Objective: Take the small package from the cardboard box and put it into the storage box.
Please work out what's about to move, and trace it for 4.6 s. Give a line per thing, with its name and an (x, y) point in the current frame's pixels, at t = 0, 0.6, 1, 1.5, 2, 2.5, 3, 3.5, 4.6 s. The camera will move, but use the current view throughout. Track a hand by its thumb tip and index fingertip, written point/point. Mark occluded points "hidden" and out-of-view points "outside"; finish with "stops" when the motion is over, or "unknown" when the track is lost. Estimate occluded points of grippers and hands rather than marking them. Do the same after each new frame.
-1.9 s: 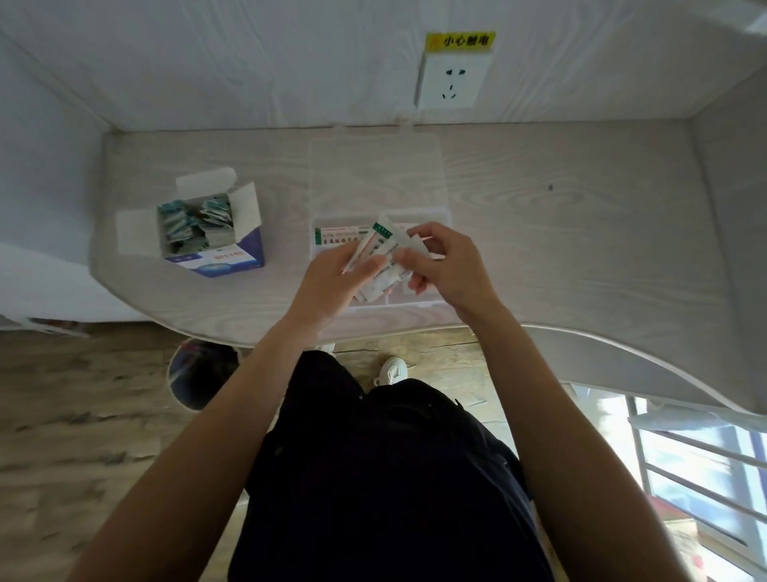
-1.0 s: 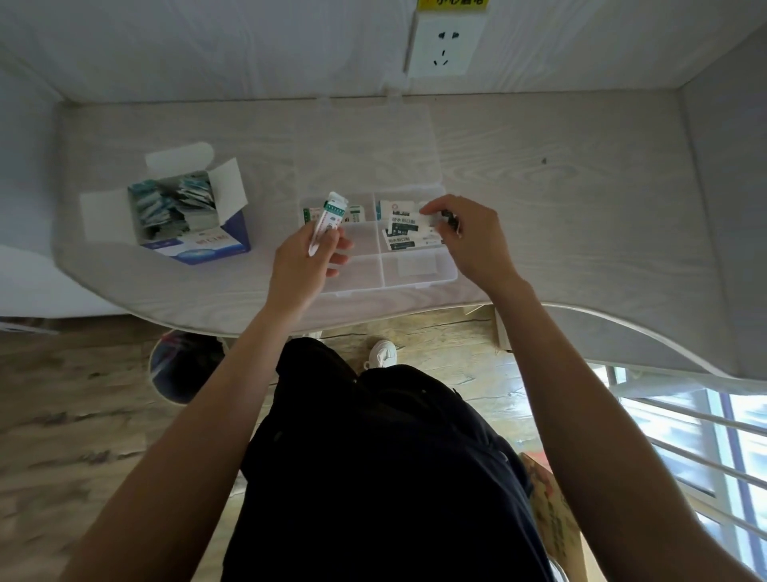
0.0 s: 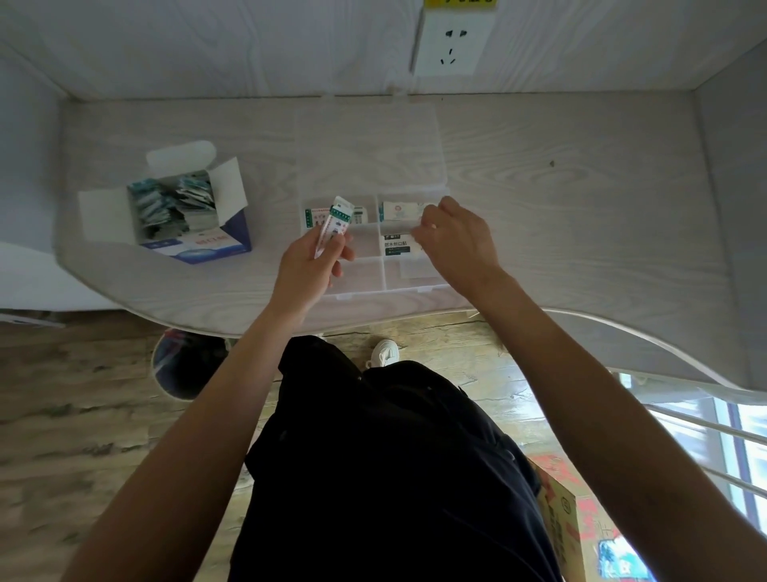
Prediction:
white bandage packet with dark label: (401, 245) (418, 242) (432, 239) stops
green and white bandage packets: (334, 224) (335, 223) (321, 230) (316, 229) (312, 221) (281, 225) stops
green and white bandage packets: hidden hidden hidden hidden hidden (347, 182) (336, 197) (337, 202) (326, 213)
left hand: (339, 232)/(348, 234) (343, 230)/(349, 222) (309, 219)/(321, 225) (316, 220)/(318, 237) (306, 215)/(314, 219) (274, 225)/(280, 224) stops
right hand: (439, 262)/(430, 259) (344, 215)/(356, 207) (335, 219)/(339, 207) (329, 224)/(337, 219) (338, 219)/(341, 216) (374, 177)/(370, 167) (357, 197)/(349, 187) (359, 201)/(346, 188) (349, 216)/(347, 214)

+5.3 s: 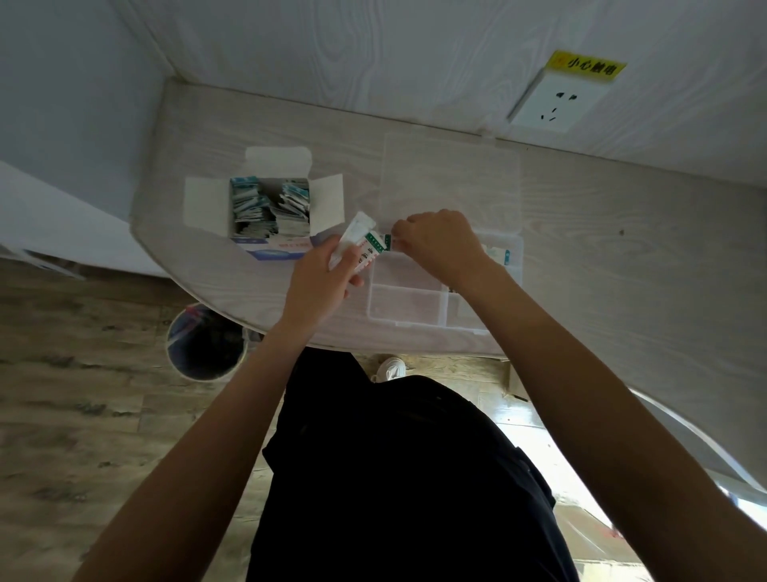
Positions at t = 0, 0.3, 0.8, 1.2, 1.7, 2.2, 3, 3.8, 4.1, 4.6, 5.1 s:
green and white bandage packets: (360, 241) (364, 241) (378, 237) (399, 251) (411, 242) (411, 244) stops
left hand: (356, 242)/(361, 239) (359, 242)/(365, 241) (374, 239)/(378, 239) (382, 235)/(393, 238) (408, 257)/(409, 211) (394, 228)/(393, 218) (394, 234)/(391, 225) (394, 233)/(393, 224) (407, 260)/(407, 249) (275, 234)/(237, 167) (280, 237)/(250, 180)
right hand: (398, 233)/(406, 231) (380, 234)/(400, 228) (410, 211)/(404, 211) (420, 251)/(413, 239) (428, 235)/(427, 221) (432, 230)/(432, 227) (448, 236)/(441, 232) (426, 232)/(426, 226) (452, 220)/(445, 215) (265, 184)/(308, 169) (274, 199)/(287, 185)

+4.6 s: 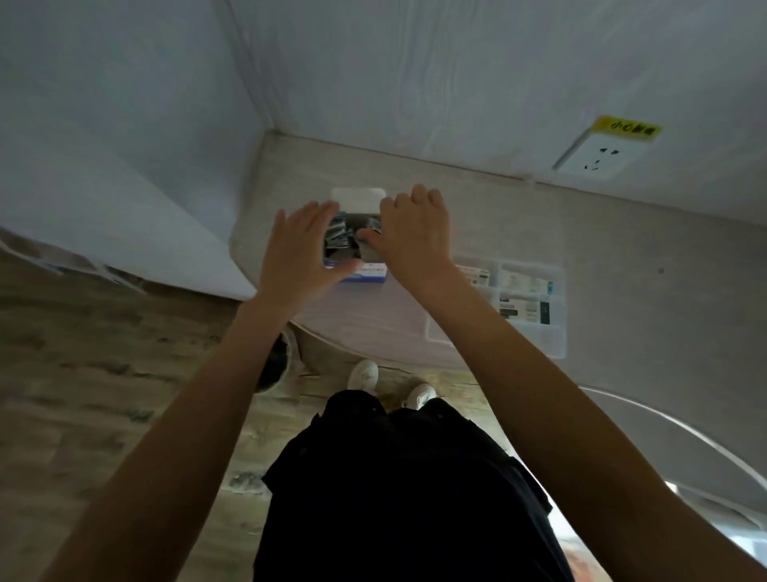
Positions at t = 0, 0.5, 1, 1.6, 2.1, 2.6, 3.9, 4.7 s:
bunch of green and white bandage packets: hidden hidden (369, 227) (380, 214) (467, 263) (519, 302) (475, 273) (410, 263)
green and pink bandage packets: hidden hidden hidden hidden hidden hidden (493, 306) (498, 289)
left hand: (359, 259)/(332, 204) (364, 262)/(340, 215) (362, 256)/(342, 204) (361, 255)/(341, 203) (467, 266)/(477, 257) (521, 306)/(530, 309) (488, 290)/(490, 281) (431, 274)/(423, 274)
right hand: (359, 219)/(390, 208) (360, 231)/(370, 220) (365, 203)/(373, 204) (382, 197)/(379, 194) (475, 253)/(476, 244) (532, 306)/(535, 299) (496, 294)/(498, 288) (511, 282)/(513, 273)

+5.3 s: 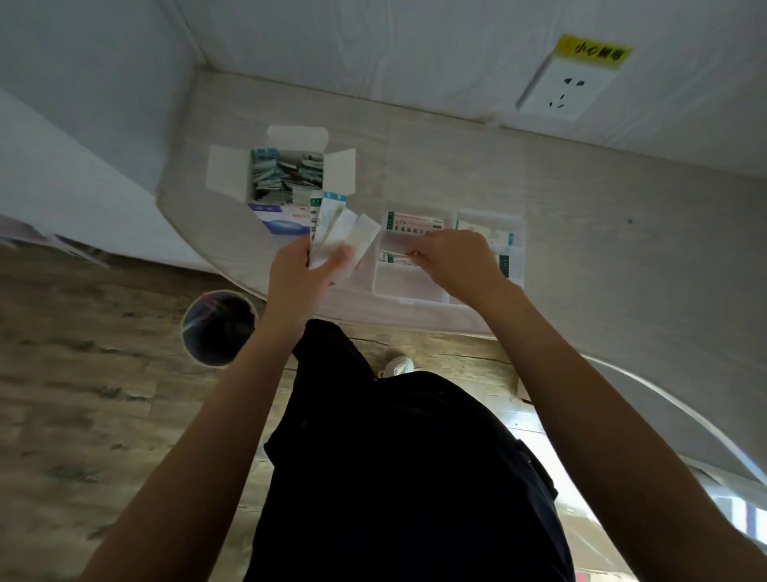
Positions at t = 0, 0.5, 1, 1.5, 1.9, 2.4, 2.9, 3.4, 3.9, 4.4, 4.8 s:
bunch of green and white bandage packets: (336, 234) (333, 237) (336, 237) (366, 246) (373, 255) (360, 235) (361, 230) (337, 242) (338, 245) (356, 247) (382, 249)
white-backed bandage packets: hidden hidden hidden hidden hidden (393, 262) (397, 248) (426, 231) (397, 254) (414, 257) (414, 257)
white bandage packet with blue end: hidden hidden hidden hidden hidden hidden hidden (343, 239) (343, 244) (368, 246) (473, 240)
left hand: (357, 241)/(350, 245) (352, 245)/(348, 244) (358, 250)/(352, 243) (377, 251)/(380, 245) (382, 256)/(386, 250) (369, 241)/(374, 237) (364, 232)/(385, 240) (338, 238)/(359, 244) (338, 241)/(357, 244) (362, 247)/(375, 250) (379, 243)/(402, 255)
right hand: (411, 243)/(405, 234) (393, 238)/(400, 239) (417, 239)/(387, 226) (393, 246)/(400, 223) (395, 248)/(396, 240) (400, 243)/(401, 222) (414, 235)/(412, 233) (443, 230)/(437, 216) (420, 239)/(396, 229) (395, 231)/(392, 224) (491, 235)/(497, 223)

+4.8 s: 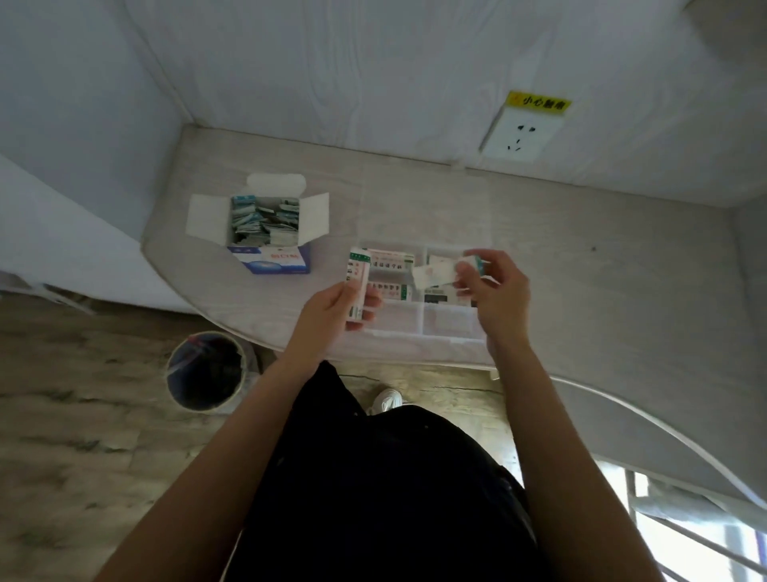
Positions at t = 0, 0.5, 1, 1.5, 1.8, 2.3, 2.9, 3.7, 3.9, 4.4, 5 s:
bunch of green and white bandage packets: (357, 284) (364, 282) (374, 278) (374, 276) (373, 274) (382, 283) (393, 274) (374, 288) (374, 287) (364, 291) (364, 291)
white bandage packet with blue end: (445, 272) (443, 266) (440, 266) (433, 266) (430, 267) (461, 272) stops
left hand: (354, 279)/(377, 290) (362, 278)/(378, 282) (372, 273)/(385, 278) (372, 273)/(387, 285) (371, 274)/(387, 284) (370, 269)/(378, 289) (358, 287)/(356, 260) (362, 278)/(356, 273) (361, 281)/(356, 274) (250, 247)/(235, 217) (259, 252)/(230, 196)
right hand: (461, 267)/(465, 256) (465, 251)/(473, 251) (448, 264)/(468, 255) (437, 261)/(435, 251) (432, 254)/(428, 247) (400, 276)/(396, 258) (422, 270)/(416, 261) (391, 281)/(379, 275) (395, 298)/(381, 285) (324, 222)/(323, 211) (258, 199)/(257, 201)

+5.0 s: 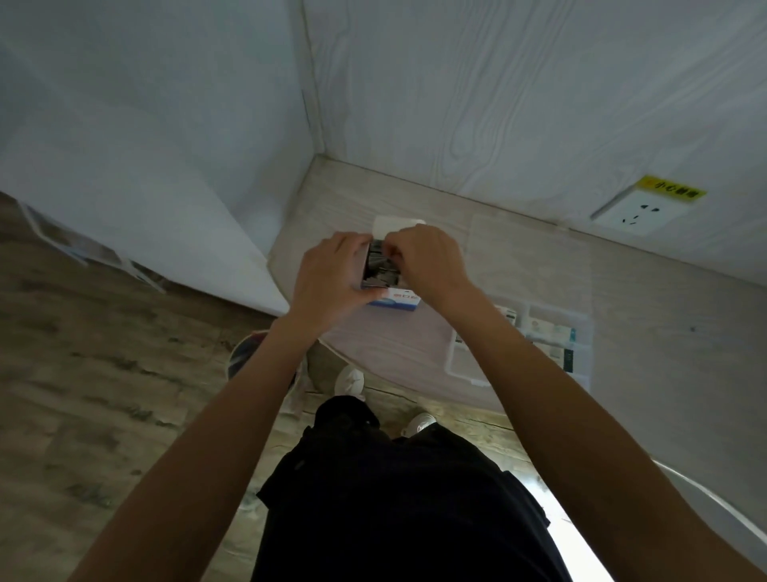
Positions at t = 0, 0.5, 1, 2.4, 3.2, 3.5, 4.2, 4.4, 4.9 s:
stack of white and green bandage packets: hidden hidden hidden (422, 239) (428, 234) (438, 265) (544, 319) (531, 364) (515, 350)
left hand: (386, 292)/(368, 237) (386, 291)/(368, 241) (391, 296)/(367, 247) (397, 311)/(369, 260) (389, 284)/(377, 272) (361, 237)/(365, 234) (540, 336)/(525, 304) (548, 355)/(552, 370) (515, 342)/(531, 347)
right hand: (396, 245)/(390, 244) (378, 270)/(380, 265) (372, 263)/(381, 260) (410, 235)/(408, 227) (458, 224)/(462, 216) (466, 249)/(471, 237) (539, 306)/(542, 292) (536, 339)/(541, 310) (526, 342)/(532, 332)

